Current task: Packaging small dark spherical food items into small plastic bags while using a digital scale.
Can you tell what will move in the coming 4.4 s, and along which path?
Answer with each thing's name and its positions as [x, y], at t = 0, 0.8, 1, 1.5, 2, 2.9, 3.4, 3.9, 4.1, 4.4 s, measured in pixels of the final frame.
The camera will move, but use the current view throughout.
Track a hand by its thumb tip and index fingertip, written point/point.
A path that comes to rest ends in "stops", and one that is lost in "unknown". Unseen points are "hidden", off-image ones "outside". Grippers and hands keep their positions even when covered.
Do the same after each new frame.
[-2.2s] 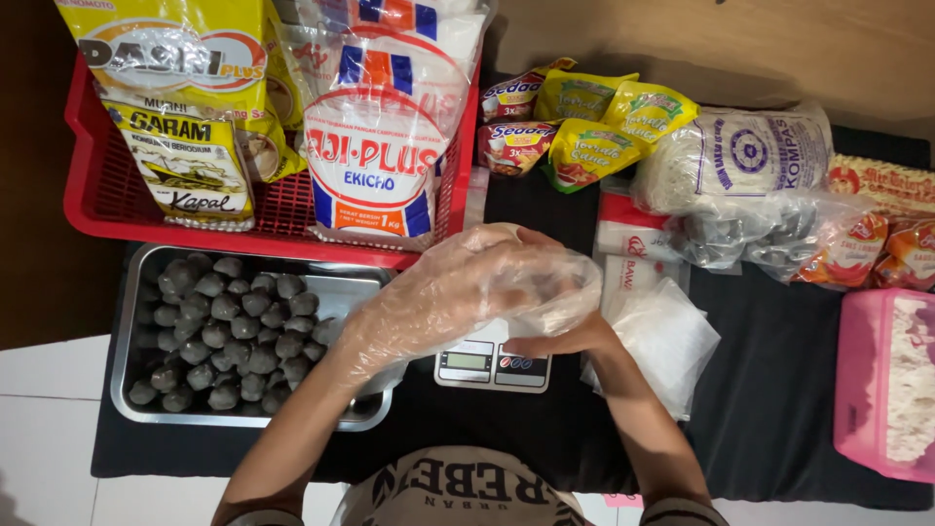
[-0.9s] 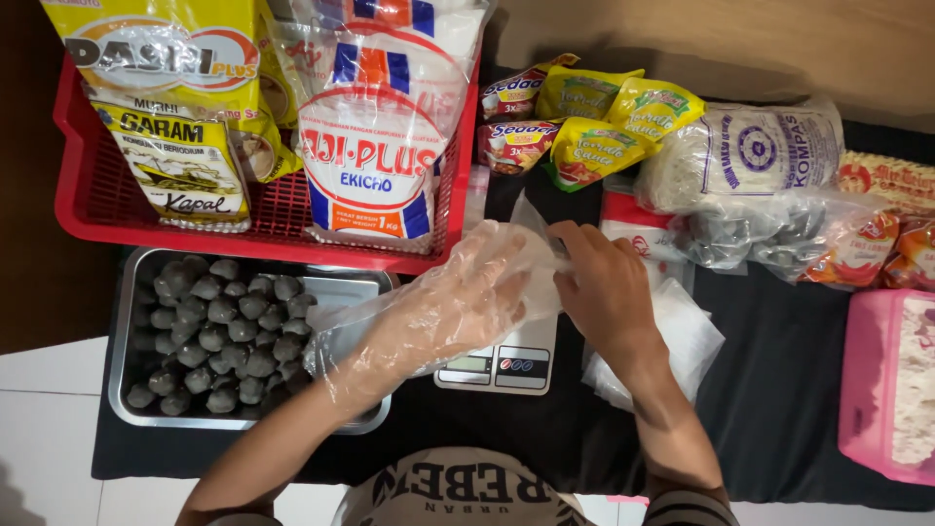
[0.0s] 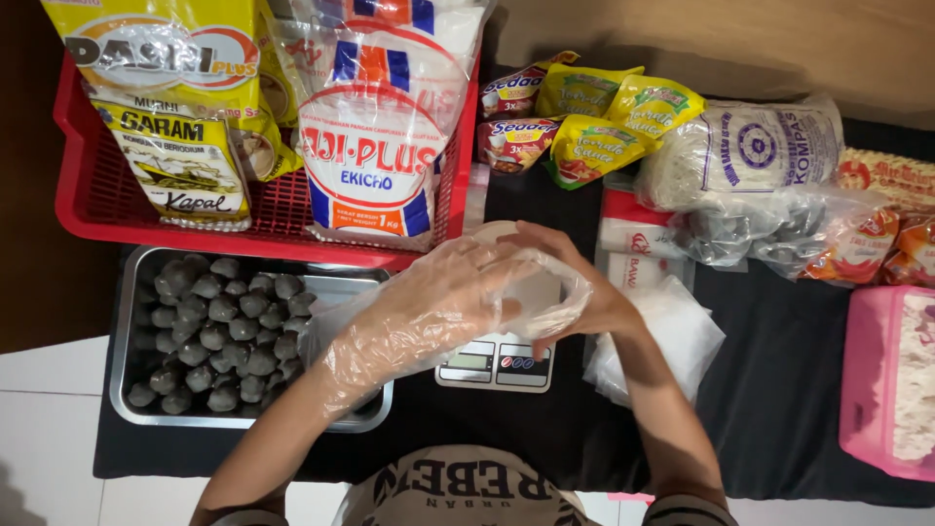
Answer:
left hand: [520, 313]/[524, 270] [520, 339]/[508, 290] [516, 300]/[511, 282] [495, 286]/[490, 288] [552, 332]/[542, 278] [565, 331]/[550, 296] [446, 308]/[435, 262] [403, 310]/[392, 281] [396, 308]/[380, 284] [368, 321]/[355, 288]
right hand: [534, 356]/[526, 221] [503, 350]/[516, 251] [509, 341]/[530, 245] [513, 347]/[529, 245] [520, 334]/[533, 238] [505, 348]/[527, 243] [516, 329]/[538, 235] [516, 330]/[540, 232] stops

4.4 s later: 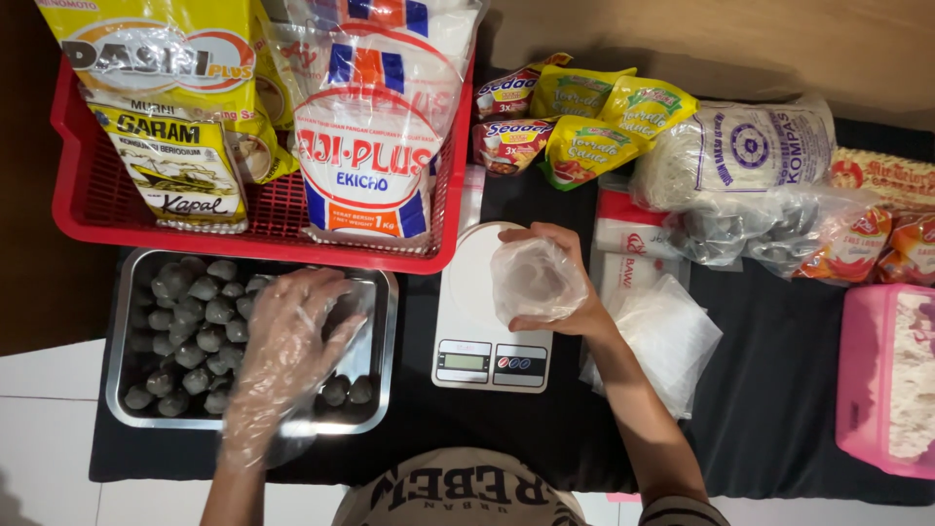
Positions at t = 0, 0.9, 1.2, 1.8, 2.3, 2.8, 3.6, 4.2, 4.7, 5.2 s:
dark round food ball: hidden hidden hidden hidden hidden hidden hidden [342, 310] [346, 304] [389, 289]
left hand: [363, 323]/[350, 289] [357, 418]/[355, 359] [345, 410]/[346, 376] [353, 362]/[370, 332] [336, 346]/[341, 303] [331, 354]/[333, 317] [341, 337]/[330, 318] [341, 324]/[340, 293] [358, 315]/[357, 285] [400, 305]/[397, 273]

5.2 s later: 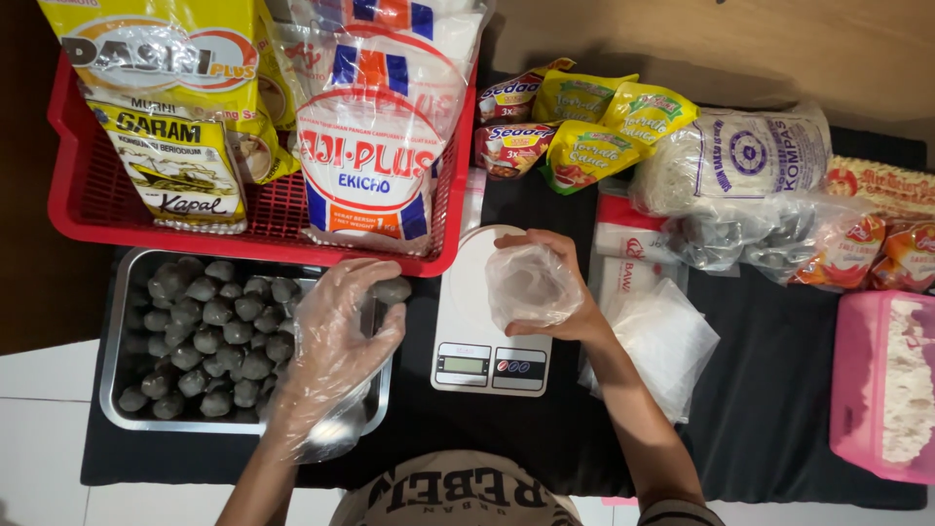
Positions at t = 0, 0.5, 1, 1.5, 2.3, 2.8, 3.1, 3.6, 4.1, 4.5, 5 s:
dark round food ball: [392, 291] [460, 287] [510, 290] stops
left hand: [403, 307]/[400, 275] [470, 302]/[467, 268] [513, 302]/[522, 272] [522, 309]/[524, 265] [498, 299]/[502, 248] [490, 302]/[499, 305] [493, 304]/[494, 307] [485, 315]/[511, 295] [407, 333]/[423, 300] [367, 325]/[361, 311] [315, 325]/[303, 289]
right hand: [509, 334]/[531, 233] [507, 333]/[530, 233] [503, 331]/[528, 237] [505, 332]/[530, 237] [506, 337]/[532, 246] [511, 334]/[528, 260] stops

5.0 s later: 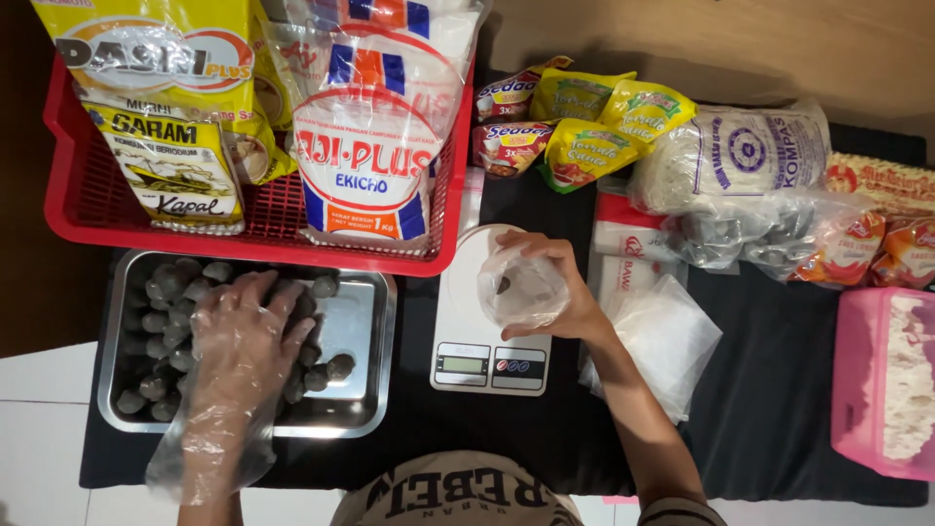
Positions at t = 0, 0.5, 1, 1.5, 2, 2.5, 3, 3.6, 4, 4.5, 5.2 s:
dark round food ball: hidden hidden hidden hidden hidden hidden hidden hidden hidden [329, 298] [430, 290]
left hand: [311, 325]/[300, 289] [293, 355]/[274, 287] [271, 366]/[270, 319] [279, 361]/[265, 324] [304, 347]/[275, 324] [285, 339]/[286, 292] [350, 328]/[329, 297] [375, 343]/[354, 315] [373, 341]/[353, 309] [357, 322]/[369, 309] [431, 305]/[450, 266]

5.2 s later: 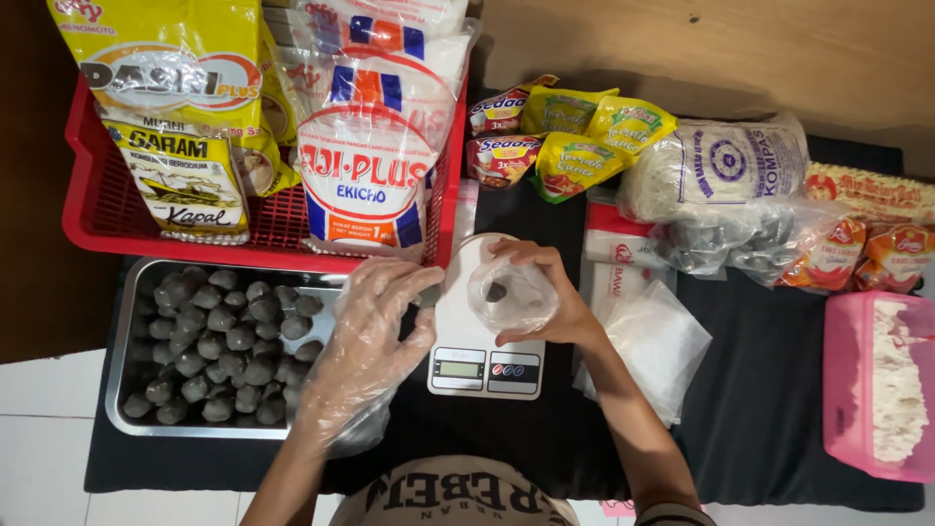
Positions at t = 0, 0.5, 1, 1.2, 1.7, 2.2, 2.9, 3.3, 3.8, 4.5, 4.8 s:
dark round food ball: [428, 294] [482, 300] [509, 300] [509, 299] [502, 304] stops
left hand: [429, 309]/[447, 271] [485, 310]/[491, 282] [518, 320]/[510, 287] [518, 314]/[509, 288] [498, 307]/[501, 287] [470, 313]/[477, 297] [397, 307]/[401, 285] [345, 308]/[328, 301] [325, 310]/[303, 279] [317, 332]/[301, 301] [322, 334]/[303, 306]

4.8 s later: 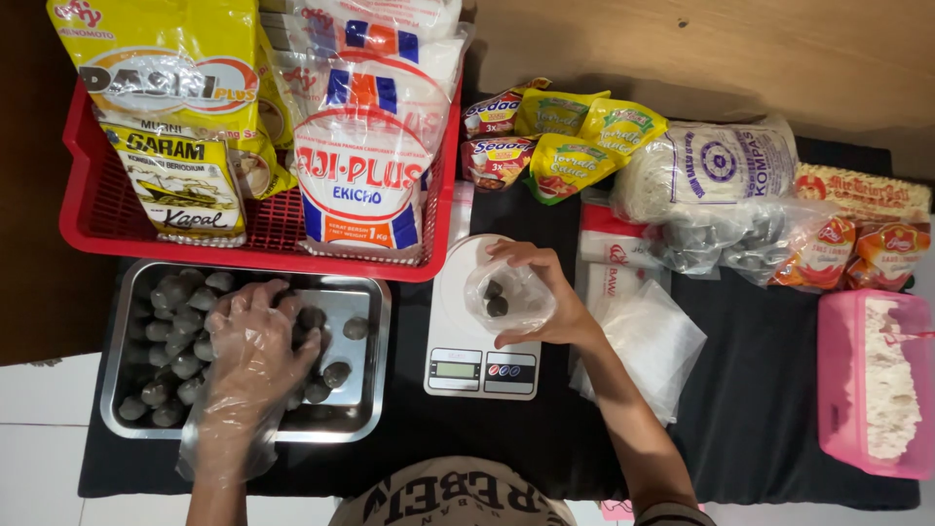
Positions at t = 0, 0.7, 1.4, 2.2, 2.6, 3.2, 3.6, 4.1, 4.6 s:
dark round food ball: [310, 317] [323, 321] [339, 320] [319, 308] [333, 308] [366, 305] [398, 297] [455, 289] [476, 289]
left hand: [319, 336]/[300, 308] [328, 339]/[309, 315] [344, 335]/[326, 310] [305, 338]/[335, 296] [324, 329]/[344, 291] [367, 325]/[379, 291] [391, 308]/[405, 282] [459, 306]/[452, 271] [478, 310]/[471, 274]

